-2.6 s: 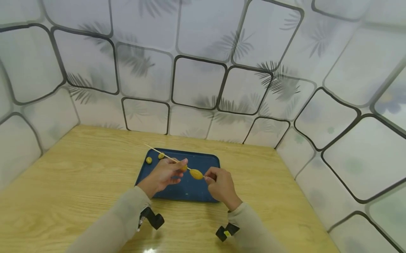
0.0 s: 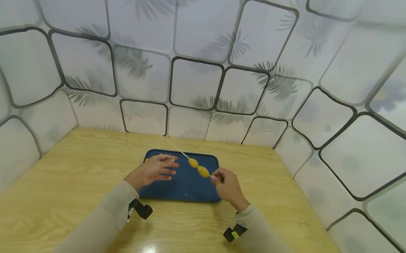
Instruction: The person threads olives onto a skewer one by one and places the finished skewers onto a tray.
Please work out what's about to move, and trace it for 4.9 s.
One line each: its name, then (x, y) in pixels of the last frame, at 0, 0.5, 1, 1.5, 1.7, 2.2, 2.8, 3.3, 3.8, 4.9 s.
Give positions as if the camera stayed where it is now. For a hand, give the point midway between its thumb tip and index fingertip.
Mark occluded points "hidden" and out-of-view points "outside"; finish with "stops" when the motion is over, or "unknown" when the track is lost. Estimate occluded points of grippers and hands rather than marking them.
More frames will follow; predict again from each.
thin wooden skewer: (188, 157) (201, 156) (203, 156) (201, 164) (194, 160) (192, 160) (192, 162) (190, 166) (192, 167) (193, 171)
yellow olive: (203, 171) (212, 169) (214, 167) (209, 174) (208, 175) (206, 176) (207, 177) (207, 181) (211, 182) (213, 186)
yellow olive: (193, 163) (204, 159) (206, 158) (199, 165) (198, 167) (197, 167) (197, 169) (197, 173) (201, 175) (202, 179)
yellow olive: hidden hidden hidden hidden (151, 163) (152, 166) (164, 154) (161, 152) (161, 152) (158, 148)
left hand: (176, 159) (162, 154) (157, 152) (154, 156) (152, 163) (154, 166) (166, 150) (162, 151) (161, 151) (160, 147)
right hand: (211, 178) (216, 178) (216, 178) (217, 180) (216, 180) (214, 181) (214, 182) (216, 185) (219, 186) (221, 189)

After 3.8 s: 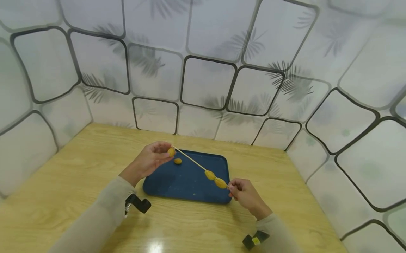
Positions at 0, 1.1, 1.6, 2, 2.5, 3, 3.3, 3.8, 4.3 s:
yellow olive: (171, 151) (169, 147) (167, 148) (170, 149) (173, 150) (174, 154) (173, 156) (174, 157) (176, 158)

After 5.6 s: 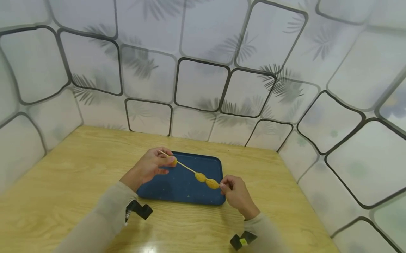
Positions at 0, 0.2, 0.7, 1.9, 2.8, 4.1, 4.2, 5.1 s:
thin wooden skewer: (192, 170) (191, 170) (190, 171) (188, 168) (184, 168) (185, 167) stops
yellow olive: (212, 183) (211, 183) (211, 183) (208, 181) (203, 181) (201, 178) stops
yellow olive: (200, 177) (200, 177) (199, 177) (196, 174) (191, 173) (189, 171) stops
yellow olive: (174, 162) (174, 162) (175, 164) (182, 166) (183, 168) (182, 165) stops
left hand: (174, 157) (174, 158) (177, 160) (184, 163) (184, 165) (180, 158) stops
right hand: (220, 186) (219, 185) (218, 184) (215, 183) (211, 182) stops

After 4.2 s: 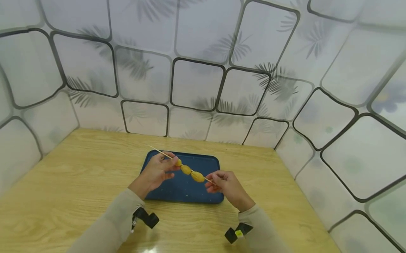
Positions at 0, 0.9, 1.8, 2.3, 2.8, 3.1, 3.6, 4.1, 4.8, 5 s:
thin wooden skewer: (182, 166) (182, 164) (191, 168) (195, 162) (200, 162) (199, 161) (200, 162) (202, 162) stops
yellow olive: (197, 176) (198, 176) (209, 180) (217, 177) (222, 177) (221, 178) (221, 177) (222, 178) stops
yellow olive: (186, 169) (187, 169) (197, 172) (207, 169) (212, 169) (211, 169) (211, 169) (212, 169) stops
yellow olive: (178, 162) (179, 161) (188, 164) (198, 161) (203, 160) (202, 161) (202, 160) (204, 160) (203, 163) (203, 164)
left hand: (176, 157) (177, 156) (184, 159) (169, 156) (169, 167) (169, 167) (173, 161) (173, 168) (178, 158) (177, 154)
right hand: (208, 177) (206, 179) (215, 183) (222, 183) (227, 183) (226, 183) (225, 183) (226, 184) stops

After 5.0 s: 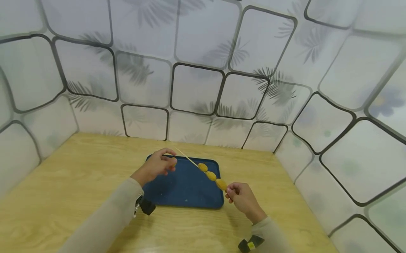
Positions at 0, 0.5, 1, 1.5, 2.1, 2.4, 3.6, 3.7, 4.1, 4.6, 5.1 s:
darker yellow olive: (173, 162) (171, 152) (169, 153) (171, 150) (167, 151) (168, 149) (170, 154) stops
left hand: (177, 158) (172, 148) (169, 148) (169, 145) (168, 145) (169, 145) (169, 149) stops

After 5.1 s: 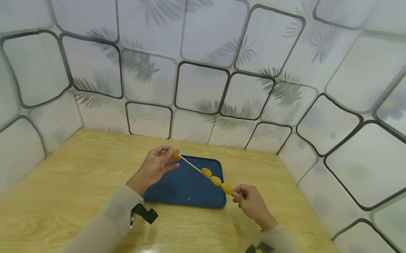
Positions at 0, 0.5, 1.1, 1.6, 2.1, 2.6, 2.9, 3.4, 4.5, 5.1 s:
thin wooden skewer: (204, 174) (200, 172) (197, 172) (196, 171) (194, 169) (192, 169) (191, 168) (190, 167) (189, 163) (188, 167)
yellow olive: (228, 188) (223, 187) (219, 187) (217, 186) (215, 184) (211, 181) (210, 180) (209, 179) stops
yellow olive: (216, 181) (211, 179) (207, 180) (206, 179) (203, 178) (199, 175) (198, 173) stops
yellow olive: (206, 172) (201, 171) (197, 172) (196, 171) (193, 170) (189, 167) (187, 166) (186, 165) (185, 162) (182, 167)
darker yellow olive: (176, 153) (172, 154) (170, 155) (171, 154) (173, 157) (175, 157) (175, 158) (177, 160) (177, 156) (170, 162)
left hand: (175, 149) (172, 150) (170, 151) (170, 150) (172, 152) (174, 153) (175, 154) (178, 156) (177, 152) (193, 166)
right hand: (232, 195) (229, 193) (227, 190) (226, 188) (224, 186) (220, 184) (218, 182) (218, 181) stops

